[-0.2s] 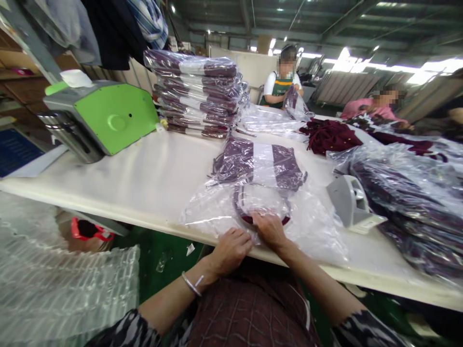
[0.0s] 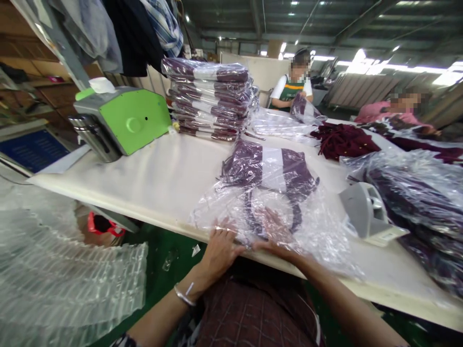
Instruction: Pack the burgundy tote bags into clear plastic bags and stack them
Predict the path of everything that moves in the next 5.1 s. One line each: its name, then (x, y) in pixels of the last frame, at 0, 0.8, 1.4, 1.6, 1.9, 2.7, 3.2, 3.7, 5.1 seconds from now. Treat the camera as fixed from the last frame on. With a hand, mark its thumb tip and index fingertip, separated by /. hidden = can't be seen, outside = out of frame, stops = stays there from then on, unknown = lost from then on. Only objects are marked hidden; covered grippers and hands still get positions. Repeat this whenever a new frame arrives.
left hand: (243, 245)/(238, 232) (204, 201)/(198, 201) (204, 201)/(198, 190) (222, 172)/(220, 161) (231, 175)/(230, 175) (255, 174)/(252, 174) (255, 172)/(250, 174) (255, 172)/(251, 175) (256, 170)/(255, 169)
right hand: (253, 237)/(254, 212) (343, 261)/(347, 233) (219, 224)/(225, 190) (231, 185)/(231, 178) (254, 171)/(256, 174) (297, 180)/(294, 180) (394, 213)/(392, 220) unknown

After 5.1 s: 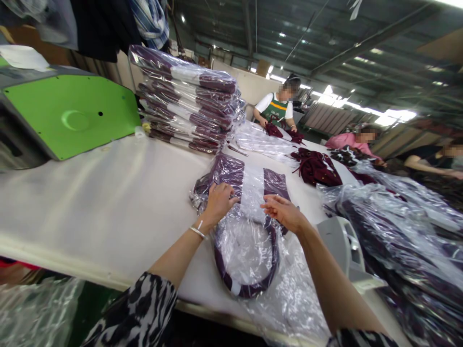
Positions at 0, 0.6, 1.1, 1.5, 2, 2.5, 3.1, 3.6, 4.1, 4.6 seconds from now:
burgundy tote bag in clear plastic: (248, 202) (250, 204) (251, 204) (250, 205) (249, 206) (248, 204) (240, 201) (240, 214) (239, 208) (236, 197)
left hand: (235, 198)/(234, 197) (252, 209)/(248, 213) (243, 204)/(241, 206) (247, 209)/(239, 205) (244, 220)/(244, 202) (212, 193)/(205, 190) (253, 224)/(258, 206) (241, 271)/(252, 251) (220, 256)/(226, 261) (191, 236)/(195, 219)
right hand: (266, 199)/(264, 200) (260, 223)/(261, 200) (249, 222)/(247, 208) (246, 226)/(247, 210) (262, 212)/(259, 211) (288, 213)/(291, 216) (270, 251)/(272, 254) (267, 307)/(266, 292) (260, 271)/(254, 254) (235, 197)/(236, 202)

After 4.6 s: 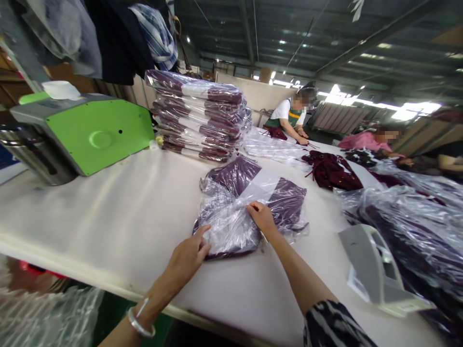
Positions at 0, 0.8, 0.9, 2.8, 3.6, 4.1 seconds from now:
left hand: (207, 246)/(210, 228) (238, 199)/(239, 200) (239, 197)/(239, 199) (238, 202)/(237, 201) stops
right hand: (249, 204)/(250, 210) (247, 207)/(248, 210) (247, 207)/(248, 210) (415, 322)/(421, 333) (244, 207)/(243, 202) (277, 202)/(280, 193)

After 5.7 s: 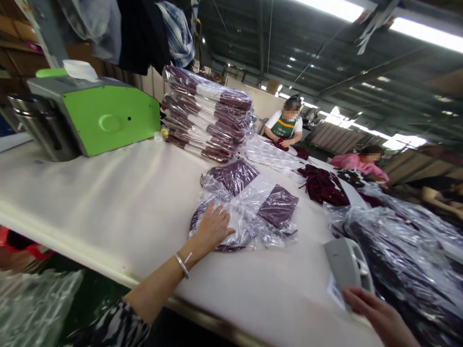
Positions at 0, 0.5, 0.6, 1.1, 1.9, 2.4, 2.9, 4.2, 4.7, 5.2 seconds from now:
burgundy tote bag in clear plastic: (246, 202) (240, 202) (239, 202) (238, 200) (246, 202) (246, 203) (245, 204) (252, 197) (269, 149) (221, 73)
left hand: (234, 230)/(230, 218) (231, 229)/(227, 219) (231, 229)/(228, 219) (228, 218)/(227, 215) (233, 205)/(237, 203) (231, 204)/(235, 206) (230, 205)/(235, 205) (216, 199)/(212, 205) (247, 138)/(240, 147) unknown

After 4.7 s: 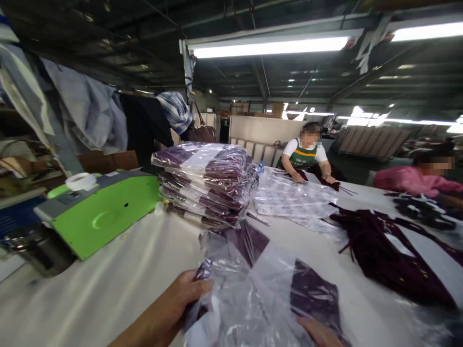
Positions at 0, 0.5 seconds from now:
burgundy tote bag in clear plastic: (260, 294) (183, 182)

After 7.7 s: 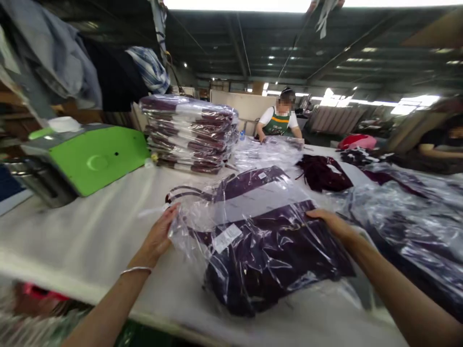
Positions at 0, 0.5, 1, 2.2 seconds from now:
burgundy tote bag in clear plastic with white label: (264, 231) (245, 244) (249, 244) (251, 237)
left hand: (181, 211)/(183, 207) (147, 311)/(155, 308) (181, 235)/(183, 219) (249, 267)/(247, 272)

